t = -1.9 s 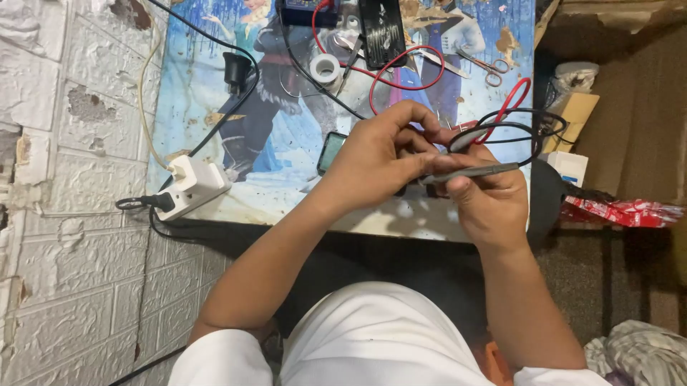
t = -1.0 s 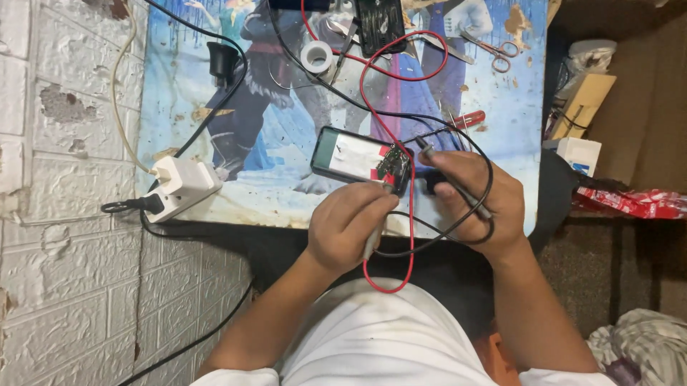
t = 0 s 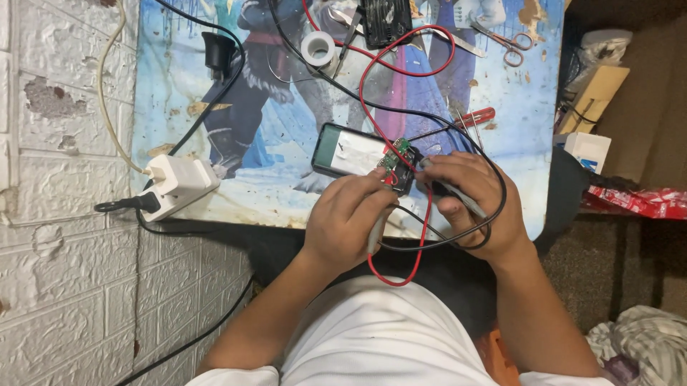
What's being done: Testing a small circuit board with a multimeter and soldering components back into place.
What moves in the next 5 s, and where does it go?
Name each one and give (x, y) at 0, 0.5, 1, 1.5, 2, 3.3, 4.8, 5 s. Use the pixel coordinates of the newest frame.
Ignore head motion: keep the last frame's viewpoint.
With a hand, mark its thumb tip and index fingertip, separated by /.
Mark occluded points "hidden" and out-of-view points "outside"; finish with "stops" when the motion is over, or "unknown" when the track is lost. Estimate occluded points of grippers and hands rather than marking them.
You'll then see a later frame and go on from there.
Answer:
right hand: (440, 207)/(425, 169) (443, 196)/(424, 172) (445, 193)/(428, 171) (443, 191)/(425, 170) (444, 194)/(426, 170) stops

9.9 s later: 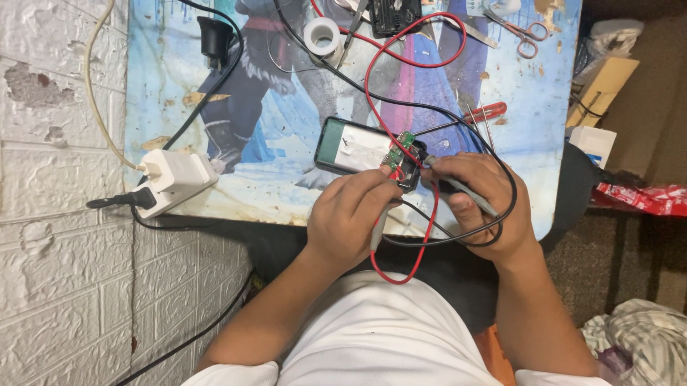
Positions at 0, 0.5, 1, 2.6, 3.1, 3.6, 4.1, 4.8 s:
grey multimeter probe with red lead: (380, 223) (381, 225) (403, 258) (467, 49) stops
grey multimeter probe with black lead: (462, 188) (461, 188) (480, 209) hidden outside stops
small green circuit board: (399, 150) (399, 151) (398, 158) (397, 154) (410, 152) (401, 115) (449, 116) (447, 82)
open black power bank case with battery: (368, 151) (368, 151) (368, 151) (387, 163) (402, 164) (401, 134) (444, 138) (446, 106)
left hand: (399, 197)/(400, 189) (402, 199)/(401, 191) (404, 228)/(409, 225) (388, 185)/(403, 134) (401, 171)/(426, 134) (396, 128)/(412, 94) (430, 111)/(449, 88) (422, 84)/(424, 66)
right hand: (454, 196)/(434, 166) (454, 199)/(433, 168) (469, 224)/(447, 199) (498, 76)/(498, 73) (428, 146)/(419, 118) (426, 167)/(419, 86) (458, 166)/(478, 124) (470, 124)/(476, 116)

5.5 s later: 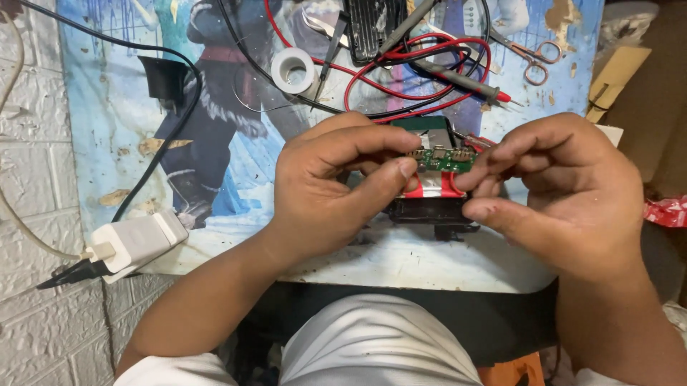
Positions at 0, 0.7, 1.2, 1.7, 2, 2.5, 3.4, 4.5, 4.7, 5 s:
small green circuit board: (442, 159) (445, 164) (447, 171) (442, 177) (440, 178) (439, 178) stops
right hand: (470, 212)/(500, 157) (461, 186)/(472, 132) (473, 181)/(470, 148) (476, 181)/(468, 155) (477, 180)/(467, 157) (478, 180)/(467, 156) (481, 187)/(470, 166) (483, 180)/(465, 162) stops

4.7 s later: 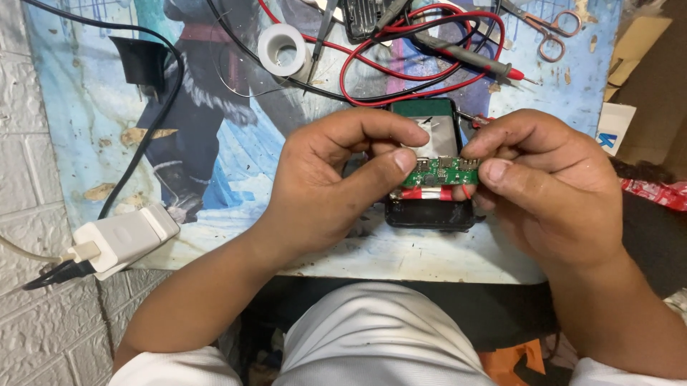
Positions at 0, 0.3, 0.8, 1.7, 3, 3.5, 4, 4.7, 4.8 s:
small green circuit board: (441, 172) (442, 171) (440, 172) (442, 173) (457, 189) (452, 175) (450, 169) stops
left hand: (410, 156)/(421, 139) (409, 158)/(420, 141) (409, 156)/(418, 138) (408, 156)/(417, 139) (427, 194)/(439, 178) (431, 186)/(434, 156) (419, 175)/(425, 148) (406, 161)/(422, 142) (406, 159)/(424, 139)
right hand: (491, 169)/(474, 147) (490, 169)/(472, 148) (491, 167)/(471, 149) (492, 167)/(474, 150) (477, 186)/(498, 180) (483, 184)/(502, 150) (480, 180)/(480, 146) (485, 178)/(480, 142) (486, 177)/(481, 142)

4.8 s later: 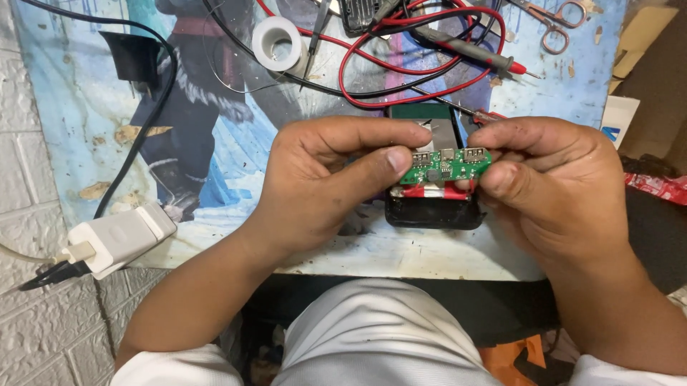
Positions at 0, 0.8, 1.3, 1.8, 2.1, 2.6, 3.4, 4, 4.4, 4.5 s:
small green circuit board: (445, 165) (443, 170) (455, 160) (466, 185) (462, 194) (461, 196) (445, 206) stops
left hand: (405, 157)/(424, 135) (408, 160)/(438, 145) (421, 182)/(432, 135) (432, 187)/(446, 169) (428, 193)/(440, 181) (431, 193)/(434, 188) (448, 217)/(448, 198) (454, 236)/(444, 188) (451, 233)/(438, 158) (451, 233)/(439, 153)
right hand: (488, 174)/(483, 138) (486, 172)/(476, 137) (494, 166)/(490, 132) (474, 189)/(489, 167) (492, 187)/(499, 181) (486, 192)/(511, 190) (467, 199)/(480, 198) (489, 204)/(495, 210) (504, 226)/(491, 222) (512, 218)/(496, 219)

